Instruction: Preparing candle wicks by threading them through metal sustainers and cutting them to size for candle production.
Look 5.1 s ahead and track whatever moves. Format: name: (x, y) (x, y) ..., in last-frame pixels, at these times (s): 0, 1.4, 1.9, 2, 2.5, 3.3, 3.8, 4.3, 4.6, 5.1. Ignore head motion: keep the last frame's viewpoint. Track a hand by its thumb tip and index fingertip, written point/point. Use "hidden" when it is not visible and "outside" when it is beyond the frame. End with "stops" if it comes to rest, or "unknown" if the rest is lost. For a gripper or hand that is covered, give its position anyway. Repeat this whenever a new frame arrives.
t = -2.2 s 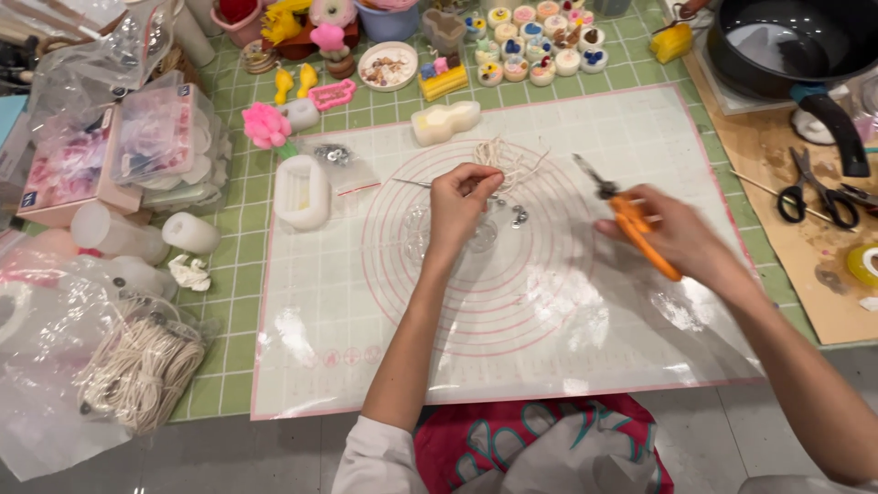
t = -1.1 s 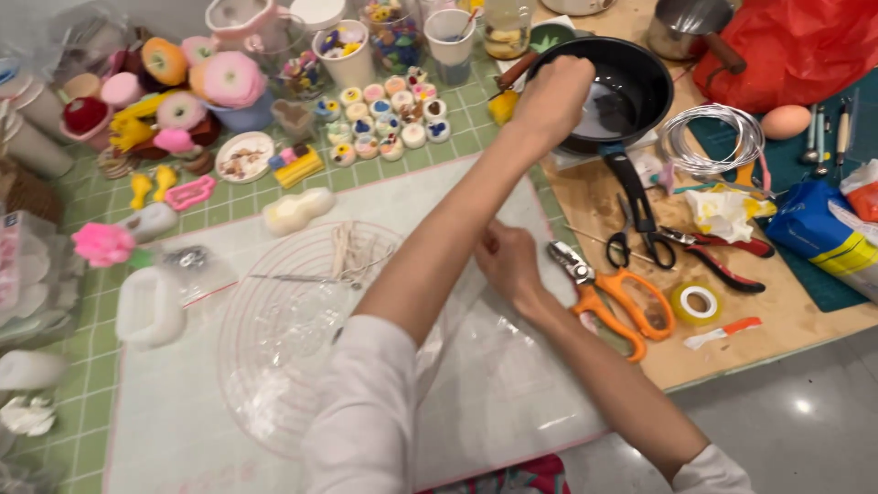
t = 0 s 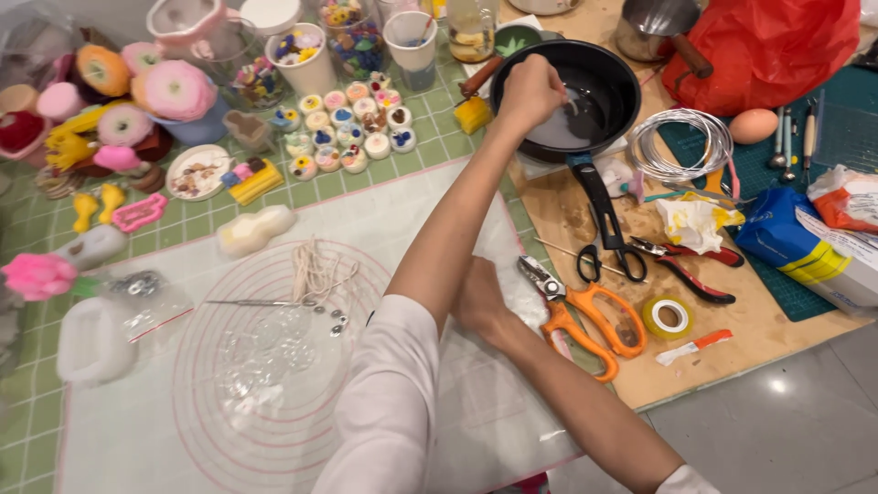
short white wick: (571, 104) (378, 282) (388, 283) (389, 282) (375, 297) (384, 297) (385, 299) (378, 304) stops
small metal wick sustainer: hidden (368, 298) (385, 304) (385, 304) (374, 297) (385, 295) (387, 298) (380, 303) stops
left hand: (558, 95)/(557, 90) (361, 311)/(373, 299) (372, 309)/(384, 308) (372, 309)/(383, 311) (367, 311)/(380, 302) (371, 314)/(385, 300) (368, 319)/(384, 305) (366, 316)/(375, 306) stops
right hand: (438, 285)/(445, 281) (369, 312)/(361, 300) (390, 289)/(388, 286) (391, 287)/(389, 283) (375, 303)/(372, 294) (389, 299)/(384, 292) (396, 299)/(387, 294) (390, 305)/(380, 294) (390, 310)/(380, 300) (387, 303)/(386, 310)

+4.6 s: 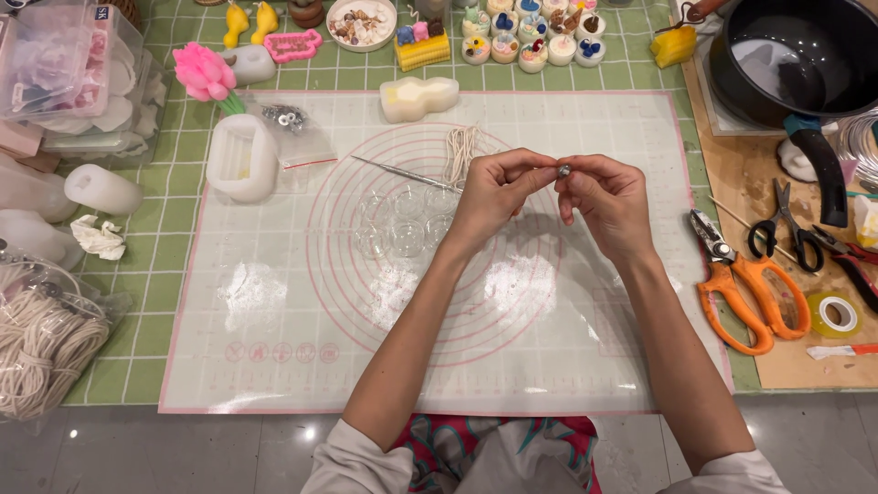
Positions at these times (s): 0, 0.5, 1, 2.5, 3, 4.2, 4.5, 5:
short white wick: (561, 170) (563, 171) (554, 156) (546, 186) (541, 148) (542, 137) (532, 135) (530, 140)
small metal wick sustainer: (564, 170) (566, 172) (580, 161) (547, 175) (554, 174) (556, 161) (549, 166) (553, 159)
left hand: (551, 171)/(558, 166) (548, 171)/(556, 164) (555, 170)/(566, 160) (538, 158)/(547, 168) stops
right hand: (575, 176)/(563, 164) (572, 168)/(565, 176) (594, 154)/(589, 165) (564, 172)/(560, 172) (562, 174)/(558, 180) (562, 168)/(558, 163) (557, 173)/(552, 160) (564, 164)/(557, 158)

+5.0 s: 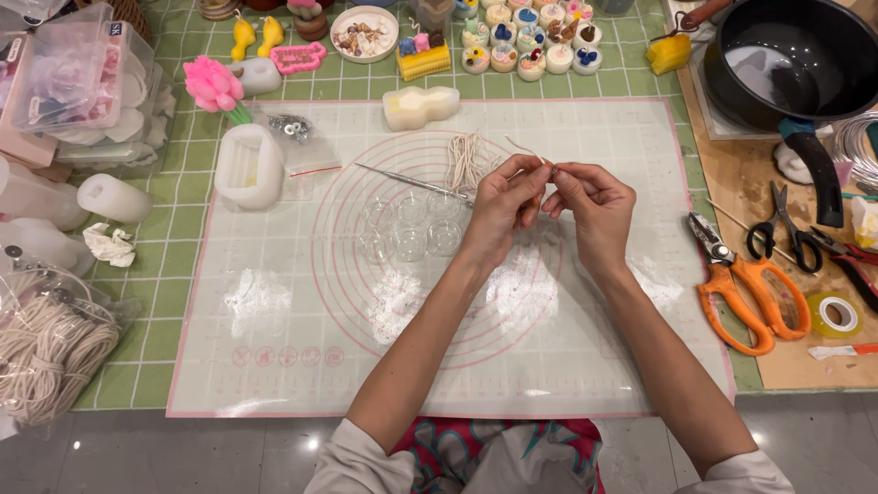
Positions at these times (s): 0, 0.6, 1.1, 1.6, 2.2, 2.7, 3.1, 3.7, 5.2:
short white wick: (530, 151) (530, 152) (519, 144) (534, 157) (562, 134) (574, 148) (568, 143) (570, 149) (568, 152)
small metal wick sustainer: (551, 169) (553, 169) (541, 160) (550, 166) (578, 159) (583, 164) (587, 166) (588, 171) (589, 173)
left hand: (542, 170)/(545, 172) (543, 167)/(548, 170) (531, 157)/(537, 159) (538, 161)/(544, 164) (466, 97)/(463, 79) (403, 40)/(395, 25) (428, 61)/(421, 36) (428, 58)/(424, 43) (437, 54)/(430, 35)
right hand: (562, 174)/(555, 168) (567, 172)/(558, 171) (758, 145)/(719, 147) (571, 171)/(566, 149) (583, 159)/(576, 155) (590, 164)/(581, 158) (596, 164)/(587, 159) stops

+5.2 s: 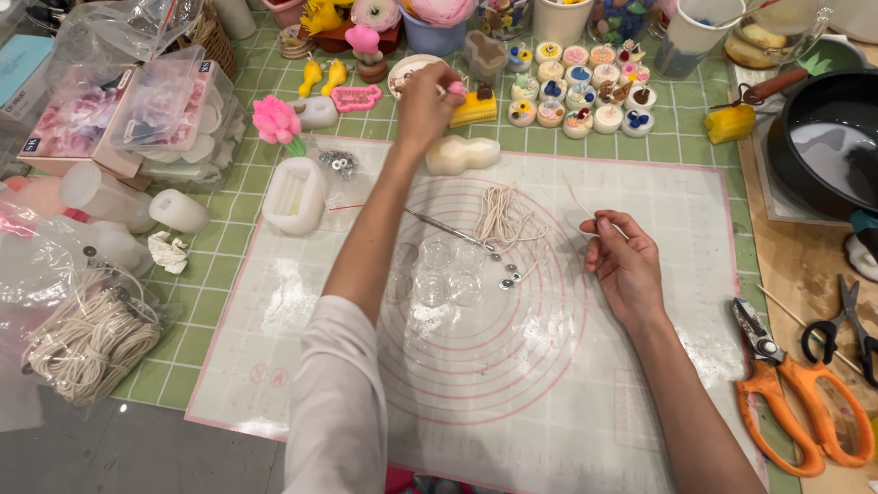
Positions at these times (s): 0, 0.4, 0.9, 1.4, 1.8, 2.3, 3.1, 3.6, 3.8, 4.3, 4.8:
short white wick: (576, 200) (575, 199) (577, 205) (574, 207) (562, 209) (557, 207) (536, 205) (533, 208) (536, 210) (549, 225) (541, 225)
small metal wick sustainer: (597, 224) (595, 222) (594, 224) (594, 224) (585, 223) (578, 218) (559, 221) stops
small pink figurine: (456, 89) (429, 108) (396, 131) stops
small brown figurine: (484, 92) (484, 92) (487, 79) (474, 68) hidden hidden hidden hidden hidden (378, 142) (378, 142)
left hand: (461, 99)/(456, 82) (401, 135)/(397, 120) (479, 88)/(487, 72) (479, 94)/(474, 71) (382, 192)/(381, 178) (373, 140)/(371, 124) (396, 116)/(399, 101) (379, 154)/(385, 139) (417, 137)/(421, 124) (542, 215)/(552, 218) (542, 219)/(543, 216)
right hand: (607, 222)/(597, 216) (604, 221)/(595, 214) (604, 223)/(595, 217) (603, 223)/(594, 217) (592, 220)/(586, 214) (586, 219)/(576, 208) (568, 219)/(560, 211) (563, 220)/(555, 210) (565, 222)/(554, 209) (571, 227)/(557, 214) (575, 223)/(550, 224)

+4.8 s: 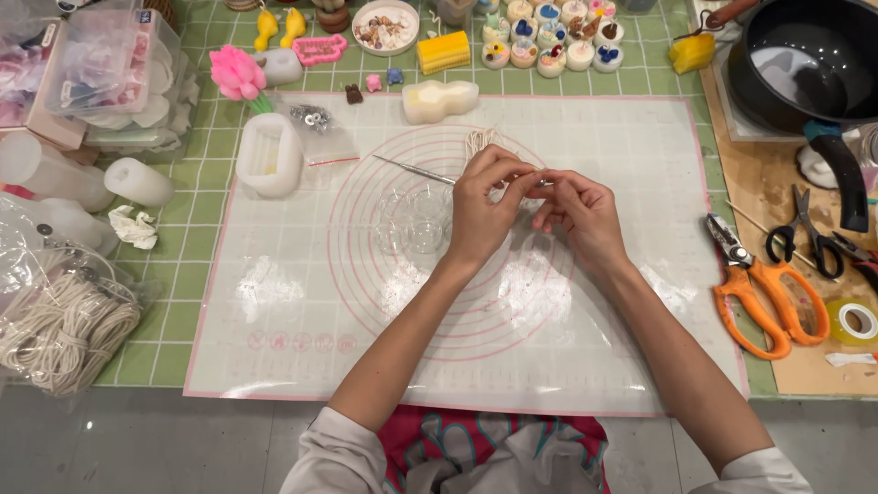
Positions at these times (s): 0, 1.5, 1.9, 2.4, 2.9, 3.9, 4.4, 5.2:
short white wick: (538, 178) (518, 176) (509, 175) (534, 172) stops
short white wick: hidden hidden hidden (527, 206) (575, 163) (537, 187) (533, 189) (539, 195)
small metal wick sustainer: hidden hidden (496, 204) (496, 204) (496, 204) (503, 209) (504, 176) (524, 190)
left hand: (533, 175)/(534, 171) (531, 180)/(535, 178) (500, 182)/(498, 178) (508, 203)/(504, 189) (488, 201)/(492, 181) (506, 200)/(503, 190) (499, 174)/(499, 175) (521, 197)/(525, 179)
right hand: (563, 178)/(537, 181) (543, 193)/(530, 186) (519, 224)/(513, 205) (535, 212)/(535, 204) (584, 164)/(583, 164) (552, 187)/(549, 183) (549, 193)/(545, 190) (543, 200)/(541, 194)

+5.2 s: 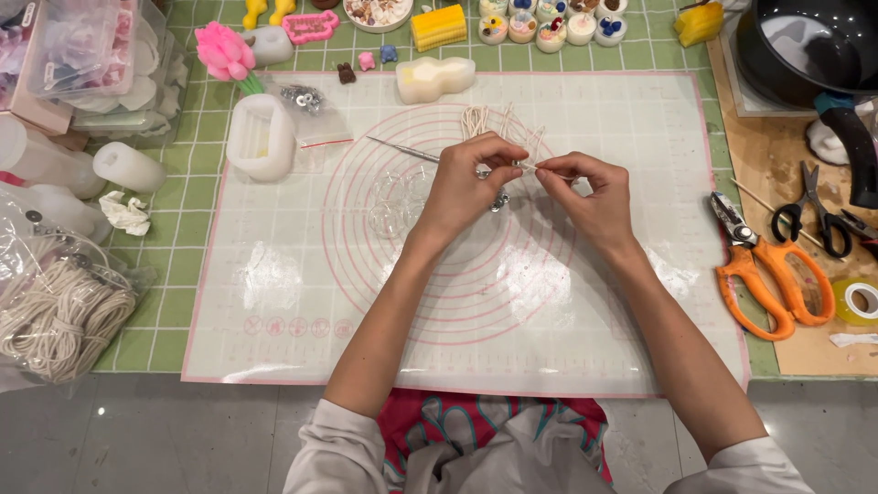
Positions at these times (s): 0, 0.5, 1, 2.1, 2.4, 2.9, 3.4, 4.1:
short white wick: (538, 169) (546, 175) (546, 172) (556, 172) (557, 170) (556, 174) (558, 170) (539, 164)
small metal wick sustainer: (521, 163) (527, 174) (530, 171) (537, 168) (538, 166) (541, 173) (544, 167) (539, 164)
left hand: (518, 172)/(523, 153) (520, 183)/(527, 168) (528, 179)/(523, 168) (526, 169)/(533, 160) (530, 170)/(538, 157) (530, 176)/(538, 166) (540, 175)/(540, 164) (533, 170)/(535, 156)

